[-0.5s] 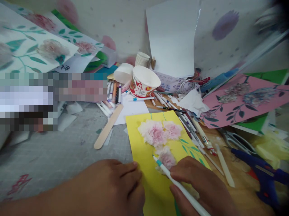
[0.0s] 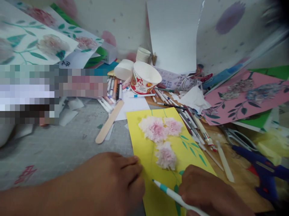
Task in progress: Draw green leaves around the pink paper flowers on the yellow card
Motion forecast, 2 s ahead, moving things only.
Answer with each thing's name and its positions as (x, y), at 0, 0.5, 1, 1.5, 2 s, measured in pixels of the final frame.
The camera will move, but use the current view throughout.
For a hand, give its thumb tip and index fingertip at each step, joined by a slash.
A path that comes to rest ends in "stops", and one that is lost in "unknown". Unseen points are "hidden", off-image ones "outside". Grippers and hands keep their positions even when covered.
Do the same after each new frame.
white marker with teal-green band: (181, 200) (187, 200) (193, 201) (198, 199) (199, 201)
left hand: (136, 187)/(144, 185) (136, 185)/(144, 187) (133, 192)/(144, 190) (133, 186)/(145, 189) (131, 190)/(146, 187)

